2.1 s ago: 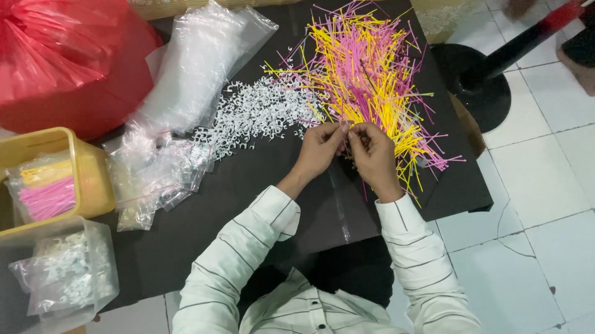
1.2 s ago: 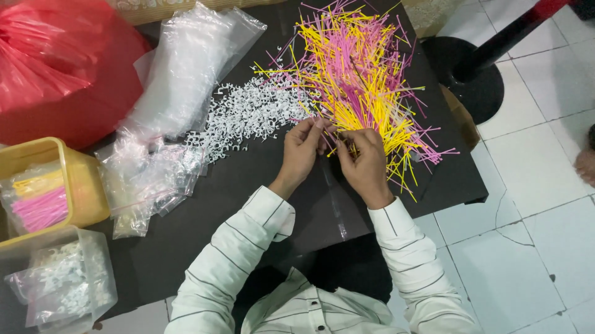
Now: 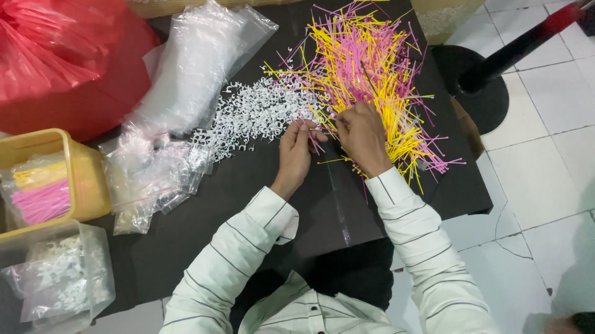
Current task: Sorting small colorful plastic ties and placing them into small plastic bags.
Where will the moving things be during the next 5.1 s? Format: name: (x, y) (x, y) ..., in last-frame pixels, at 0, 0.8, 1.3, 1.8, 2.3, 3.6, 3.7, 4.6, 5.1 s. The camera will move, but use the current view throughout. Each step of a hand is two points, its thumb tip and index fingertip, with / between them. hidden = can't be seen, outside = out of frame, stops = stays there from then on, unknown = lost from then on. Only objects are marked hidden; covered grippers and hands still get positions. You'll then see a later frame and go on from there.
bunch of pink plastic ties: (311, 135) (312, 135) (314, 135) (314, 134) (314, 130) (323, 122) (323, 123) (318, 117) (318, 119)
left hand: (304, 125)/(316, 126) (306, 125)/(317, 125) (307, 125)/(319, 125) (308, 123)/(320, 124) (308, 119)/(321, 118) (319, 126)/(330, 131) stops
right hand: (339, 122)/(338, 119) (345, 112)/(342, 108) (337, 116)/(338, 110) (334, 111)/(338, 109) (331, 103)/(332, 107) (327, 118)/(327, 109) (328, 118)/(327, 109) (357, 97)/(353, 100) (373, 122)/(372, 123)

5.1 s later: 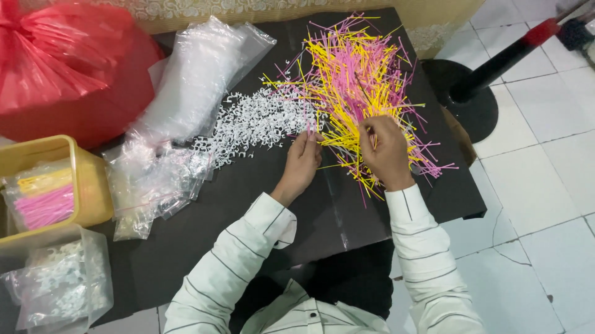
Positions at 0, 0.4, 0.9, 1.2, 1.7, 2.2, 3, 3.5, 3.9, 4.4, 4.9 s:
bunch of pink plastic ties: (310, 126) (307, 125) (324, 106) (321, 94) (309, 96) (301, 105) (304, 116) (288, 115) (283, 107) (292, 115) (292, 133)
left hand: (312, 135)/(323, 141) (311, 135)/(322, 140) (323, 99)/(333, 100) (317, 88)/(329, 89) (309, 86)/(322, 87) (302, 110)/(311, 109) (304, 120)/(313, 125) (299, 127)/(302, 121) (287, 112)/(298, 119) (293, 113)/(302, 115) (297, 122)/(306, 127)
right hand: (360, 127)/(359, 128) (354, 94)/(357, 96) (351, 72)/(364, 70) (361, 70)/(363, 76) (342, 80)/(342, 82) (306, 122)/(309, 124) (317, 124)/(310, 114) (309, 125)/(305, 129) (305, 129)/(301, 129) (322, 124)/(303, 126) (317, 117)/(316, 93)

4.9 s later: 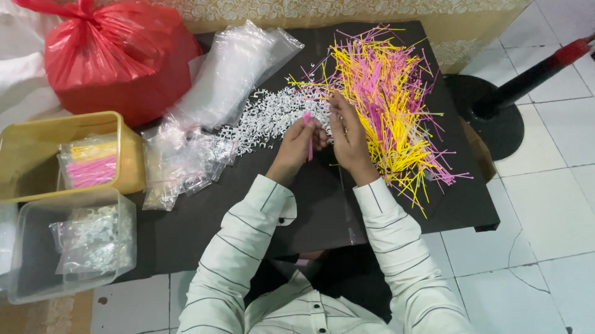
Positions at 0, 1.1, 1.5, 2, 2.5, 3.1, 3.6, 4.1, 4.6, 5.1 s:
bunch of pink plastic ties: (309, 130) (278, 150) (286, 155) hidden hidden hidden hidden hidden hidden hidden
bunch of pink plastic ties: hidden hidden hidden hidden hidden (366, 64) (372, 60) (366, 44) (364, 40) (370, 56)
left hand: (314, 120)/(322, 126) (283, 147)/(287, 147) (284, 169)/(286, 157) (318, 141)/(317, 133) (353, 70)/(349, 71) (367, 73)/(358, 75) (363, 70)/(356, 70) (367, 59)/(362, 60) (370, 50)/(361, 50) (372, 70)/(371, 68)
right hand: (333, 115)/(335, 92) (286, 161)/(282, 167) (291, 163)/(294, 167) (343, 134)/(342, 135) (375, 73)/(371, 76) (373, 75)/(368, 77) (374, 72)/(367, 73) (376, 64)/(372, 65) (374, 69)/(369, 71) (371, 88)/(370, 92)

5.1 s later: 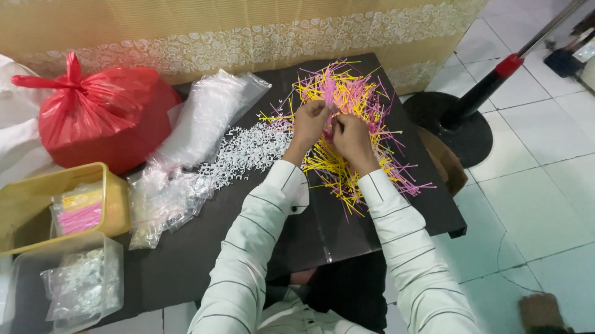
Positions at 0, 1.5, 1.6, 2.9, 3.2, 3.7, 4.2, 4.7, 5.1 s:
bunch of pink plastic ties: (329, 96) (325, 102) (320, 99) (325, 102) (332, 111) (336, 115) (326, 116) (331, 135) (315, 154)
left hand: (334, 107)/(333, 105) (321, 112)/(332, 117) (315, 109)/(326, 112) (323, 114)/(328, 117) (334, 122)/(339, 129) (338, 126)/(343, 133) (327, 124)/(333, 132) (330, 146)/(334, 155) (322, 152)/(326, 155)
right hand: (333, 125)/(334, 129) (386, 79)/(381, 87) (376, 91)/(372, 96) (339, 122)/(345, 135) (328, 121)/(327, 126) (337, 123)/(337, 135) (342, 126)/(340, 134) (341, 103)/(328, 100) (315, 120)/(306, 133)

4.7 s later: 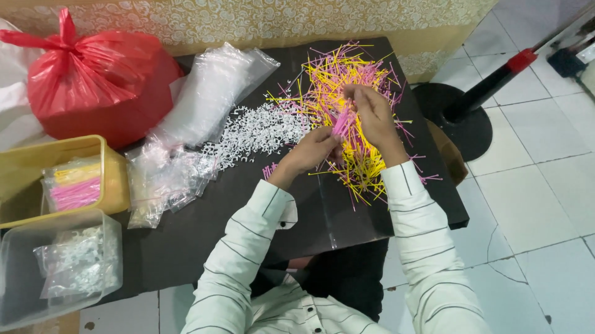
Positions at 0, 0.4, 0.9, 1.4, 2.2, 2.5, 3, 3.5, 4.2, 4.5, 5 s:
bunch of pink plastic ties: (270, 172) (270, 172) (270, 172) (270, 172) (270, 172) (270, 172) (274, 181) (281, 176) stops
bunch of pink plastic ties: (342, 124) (323, 143) (307, 129) (303, 152) (290, 182) (291, 173) (285, 183) (284, 178) stops
left hand: (341, 135)/(344, 146) (331, 141)/(335, 145) (312, 136)/(321, 136) (307, 160)/(317, 160) (300, 184)/(308, 192) (293, 189)/(295, 187) (276, 192)/(268, 182) (283, 196)/(278, 184) (340, 164)/(333, 155) (348, 151)/(338, 148) (339, 140)/(336, 141)
right hand: (358, 92)/(343, 87) (327, 108)/(317, 121) (348, 145)/(320, 144) (335, 149)/(303, 148) (281, 178)/(289, 187) (288, 170)/(293, 176) (287, 174)/(291, 172) (291, 185)/(290, 176) (360, 158)/(364, 153) (353, 138)/(361, 136) (360, 127)/(360, 129)

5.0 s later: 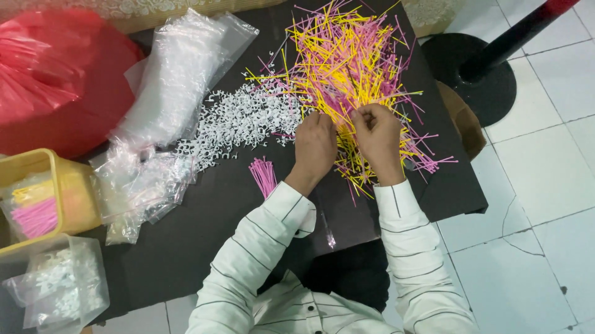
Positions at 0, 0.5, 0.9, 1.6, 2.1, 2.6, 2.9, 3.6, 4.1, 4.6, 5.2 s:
few pink plastic ties: hidden hidden hidden (332, 118) (316, 107) (317, 105) (326, 110) (335, 115) (318, 113) (295, 110) (312, 111)
left hand: (331, 128)/(328, 130) (343, 124)/(339, 126) (328, 120)/(328, 119) (334, 119)/(331, 106) (317, 102)/(321, 98) (318, 103)/(322, 97) (329, 105)/(332, 104) (336, 112)/(341, 113) (313, 101)/(324, 101) (284, 97)/(297, 94) (310, 99)/(321, 99)
right hand: (355, 112)/(356, 114) (351, 114)/(351, 114) (349, 122)/(344, 121) (340, 126)/(332, 122) (342, 141)/(339, 136) (347, 120)/(344, 117) (357, 115)/(355, 114) (360, 115)/(359, 115) (332, 128)/(337, 120) (334, 124)/(335, 122) (328, 110)/(327, 112)

